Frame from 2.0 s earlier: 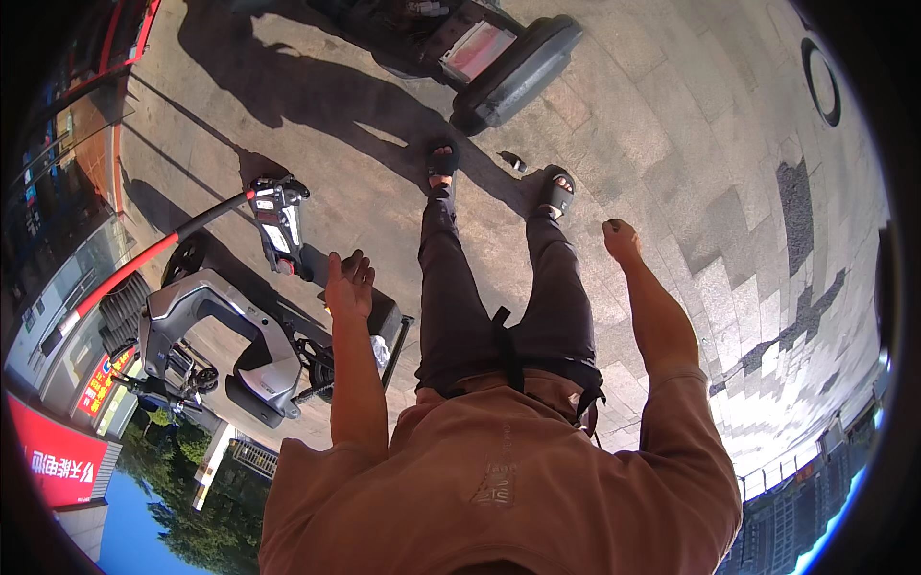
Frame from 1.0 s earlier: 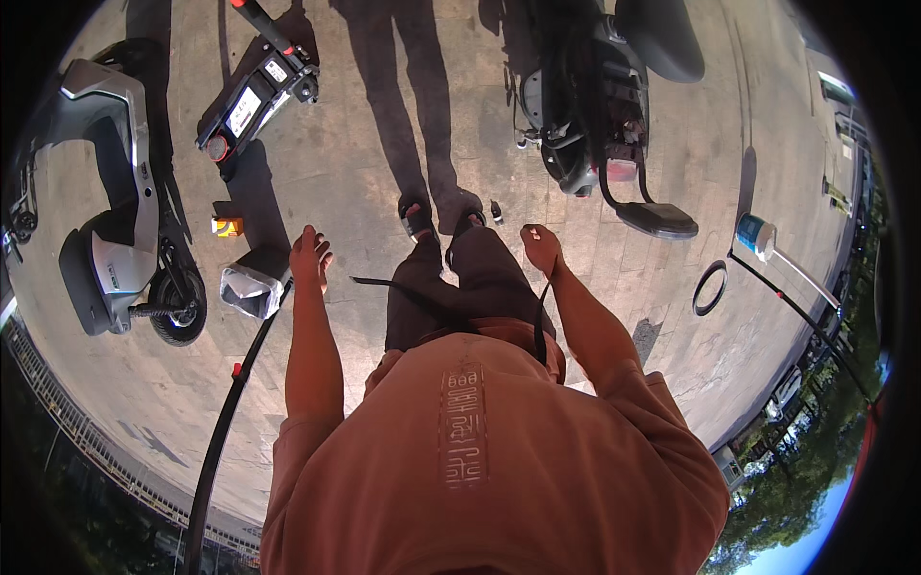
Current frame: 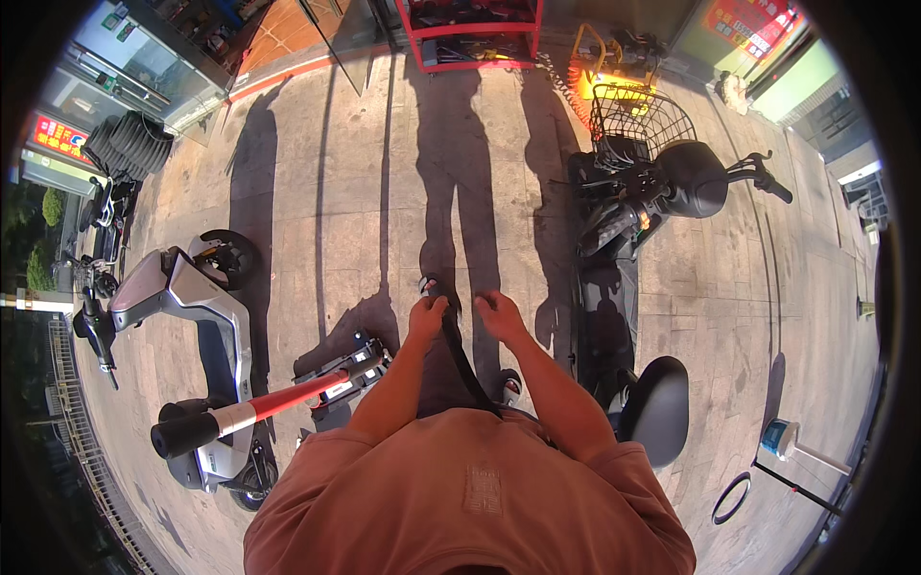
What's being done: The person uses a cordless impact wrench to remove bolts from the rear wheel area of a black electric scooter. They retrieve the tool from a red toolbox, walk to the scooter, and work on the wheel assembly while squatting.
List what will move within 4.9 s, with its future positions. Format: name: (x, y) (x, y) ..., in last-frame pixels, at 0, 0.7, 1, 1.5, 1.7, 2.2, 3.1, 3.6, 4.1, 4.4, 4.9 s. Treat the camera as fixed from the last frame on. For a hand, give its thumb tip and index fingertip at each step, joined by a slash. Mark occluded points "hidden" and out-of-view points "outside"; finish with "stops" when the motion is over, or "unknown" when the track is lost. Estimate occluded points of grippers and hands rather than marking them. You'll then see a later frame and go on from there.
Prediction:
blue cordless impact wrench: hidden hidden hidden hidden hidden (472, 41) (485, 65) (491, 54) (488, 46) stops
left hand: (442, 300)/(442, 303) (306, 181)/(306, 187) (357, 180)/(359, 189) (360, 72)/(359, 83) (367, 25)/(361, 30) outside outside outside outside outside outside
right hand: (478, 299)/(477, 296) (505, 158)/(508, 167) (492, 51)/(496, 55) (468, 35)/(471, 35) (468, 38)/(471, 38) (471, 35)/(473, 36) (473, 64)/(477, 70) (479, 53)/(484, 60) (475, 44)/(484, 53) (468, 51)/(471, 58) (471, 45)/(472, 51)

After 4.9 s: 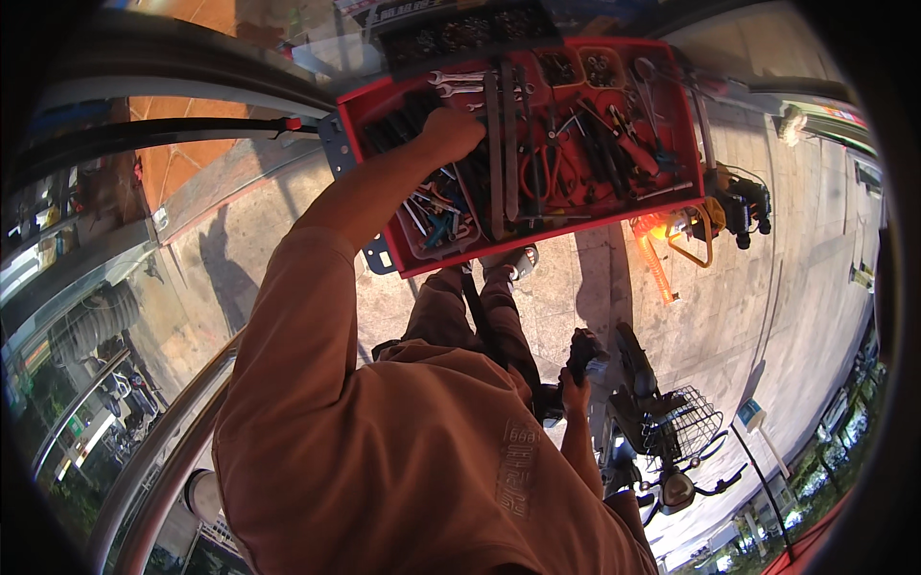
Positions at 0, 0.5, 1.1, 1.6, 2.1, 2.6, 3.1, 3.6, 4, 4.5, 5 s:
blue cordless impact wrench: (577, 368) (569, 375) (575, 366) (575, 317) (567, 318) (576, 333) (579, 352) (577, 362) (576, 359) (571, 391) (551, 456)
slim black deep socket: hidden hidden (470, 175) (517, 237) (532, 262) (534, 265) (559, 283) (564, 295) (568, 291) (573, 324) (581, 412)
thick black deep socket: hidden hidden hidden hidden hidden hidden hidden hidden hidden (454, 153) (608, 363)
left hand: (467, 141)/(466, 139) (456, 137)/(453, 129) (462, 170)/(483, 145) (503, 207)/(532, 209) (527, 238)/(557, 239) (554, 274)/(566, 270) (404, 168)/(396, 157) (397, 118)/(385, 110) (391, 118)/(382, 108) (456, 166)/(465, 126) (614, 350)/(646, 324)
right hand: (564, 370)/(563, 372) (555, 380)/(557, 377) (565, 371)/(564, 372) (556, 330)/(562, 317) (545, 333)/(550, 316) (549, 341)/(551, 327) (561, 359)/(567, 345) (560, 373)/(568, 349) (561, 368)/(566, 351) (556, 396)/(562, 377) (540, 456)/(554, 445)

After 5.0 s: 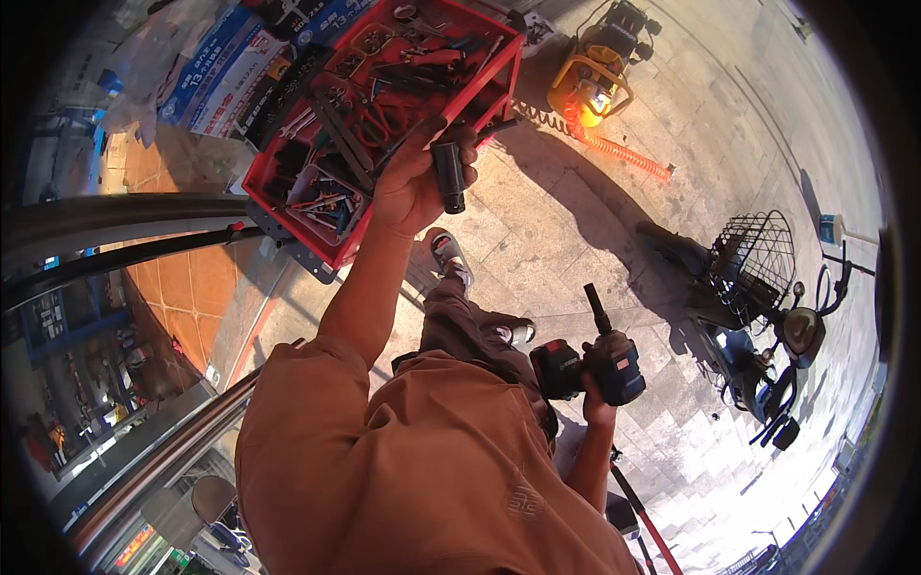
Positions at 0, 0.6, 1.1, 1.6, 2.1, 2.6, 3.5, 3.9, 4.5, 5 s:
blue cordless impact wrench: (596, 369) (636, 461) (681, 488) (728, 501) (777, 480) (810, 432) (793, 355) (768, 344) (762, 349) (759, 350)
slim black deep socket: (593, 299) (674, 427) (706, 472) (747, 485) (791, 461) (816, 411) (781, 351) (755, 352) (750, 359) (748, 362)
thick black deep socket: (449, 175) (659, 417) (682, 355) (706, 415) (718, 454) (724, 479) (764, 404) (743, 372) stops
left hand: (423, 155)/(440, 116) (658, 391)/(658, 383) (673, 333)/(676, 333) (679, 410)/(678, 405) (705, 434)/(701, 429) (717, 471)/(717, 472) (763, 404)/(758, 403) (740, 371)/(737, 371) (735, 367)/(731, 369) (736, 365)/(731, 370)
right hand: (583, 377)/(591, 354) (635, 455)/(641, 453) (683, 482)/(684, 484) (729, 496)/(731, 497) (776, 480)/(779, 476) (811, 434)/(811, 423) (792, 355)/(788, 352) (768, 345)/(763, 344) (762, 350)/(756, 350) (760, 352)/(754, 351)

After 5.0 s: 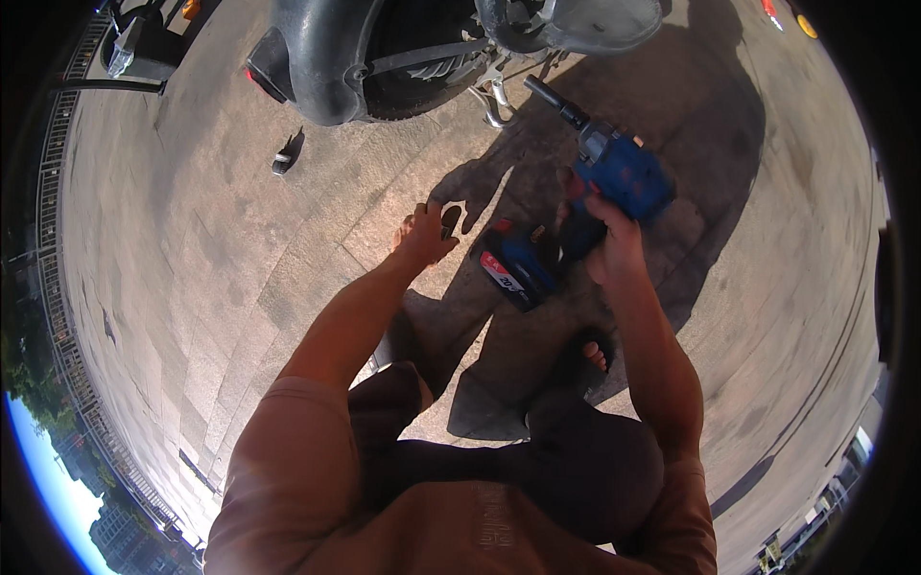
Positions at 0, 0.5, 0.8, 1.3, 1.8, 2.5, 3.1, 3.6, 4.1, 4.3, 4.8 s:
blue cordless impact wrench: (587, 208) (563, 180) (558, 174) (560, 174) (578, 163) (578, 169) (601, 174) (598, 189) (582, 163) stops
slim black deep socket: (544, 92) (519, 56) (523, 54) (527, 55) (527, 55) (538, 60) (557, 69) (568, 77) (556, 43) (561, 46) (554, 48)
thick black deep socket: (449, 221) hidden hidden hidden hidden hidden (419, 235) stops
left hand: (452, 233)/(437, 207) (478, 82)/(484, 76) (487, 56)/(492, 59) (488, 53)/(497, 69) (485, 55)/(493, 74) (486, 52)/(498, 67) (514, 43)/(523, 61) (495, 191)/(485, 200) (460, 150)/(461, 155) (483, 95)/(477, 79) (472, 58)/(486, 72)
right hand: (589, 197)/(580, 169) (570, 154)/(552, 130) (568, 156)/(548, 129) (558, 160)/(557, 125) (566, 153)/(568, 131) (566, 153)/(566, 136) (587, 161)/(586, 145) (601, 165)/(596, 148) (591, 139)/(583, 114) (587, 139)/(587, 110) (576, 141)/(584, 115)

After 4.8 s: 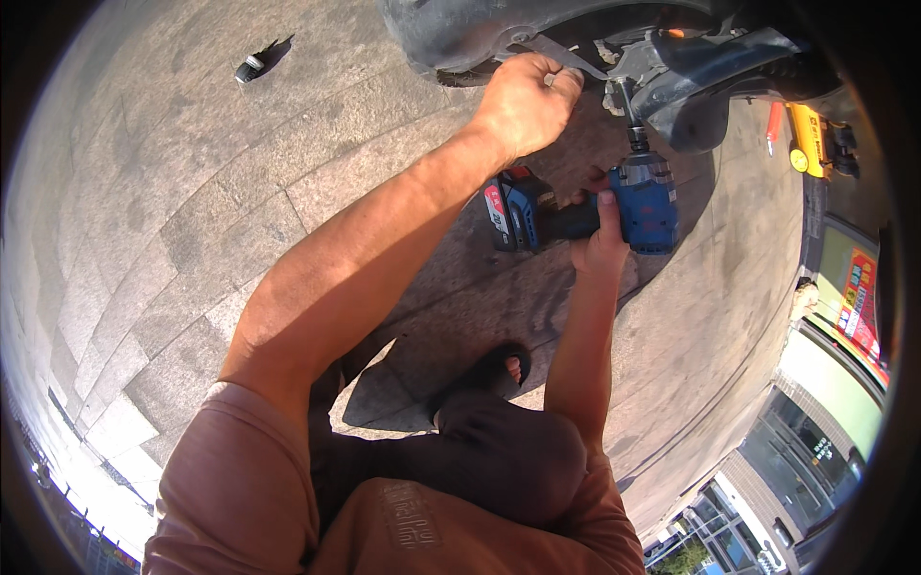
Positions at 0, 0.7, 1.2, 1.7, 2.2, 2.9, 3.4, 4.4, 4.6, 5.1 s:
blue cordless impact wrench: (599, 210) (603, 209) (592, 220) (593, 259) (579, 316) (568, 345) (563, 333) stops
slim black deep socket: (629, 105) (632, 104) (627, 108) (614, 155) (599, 225) (589, 262) (584, 241) (588, 252) (582, 246) (580, 245)
left hand: (575, 76)/(568, 92) (579, 82)/(561, 98) (583, 77)/(574, 87) (551, 127)/(543, 131) (412, 112)/(395, 82) (430, 75)/(429, 67) (458, 145)/(464, 127) (529, 116)/(519, 110) (537, 133)/(529, 129) (602, 153)/(599, 119)
right hand: (605, 192)/(614, 170) (613, 186)/(623, 160) (613, 200)/(613, 169) (611, 250)/(606, 211) (595, 308)/(591, 283) (586, 340)/(580, 315) (580, 322)/(574, 301) (581, 330)/(579, 307) (568, 315)/(566, 298) (565, 319)/(568, 305)

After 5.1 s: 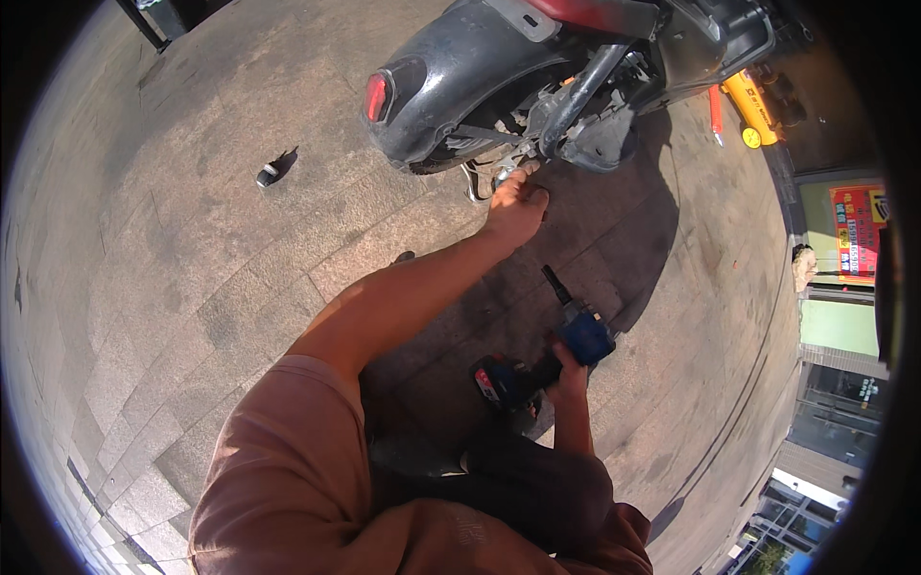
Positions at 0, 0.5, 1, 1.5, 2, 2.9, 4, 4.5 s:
blue cordless impact wrench: (555, 358) (554, 359) (551, 354) (543, 343) (554, 297) (528, 318) stops
left hand: (543, 197)/(537, 171) (561, 212)/(549, 184) (520, 216)/(517, 213) (499, 242)/(483, 236) (450, 255)/(447, 248) (450, 245)/(454, 236) (446, 248)/(449, 239) (444, 252)/(446, 242)
right hand: (555, 345)/(556, 333) (554, 344)/(557, 329) (550, 342)/(556, 329) (541, 331)/(543, 321) (539, 295)/(549, 278) (515, 318)/(525, 304) stops

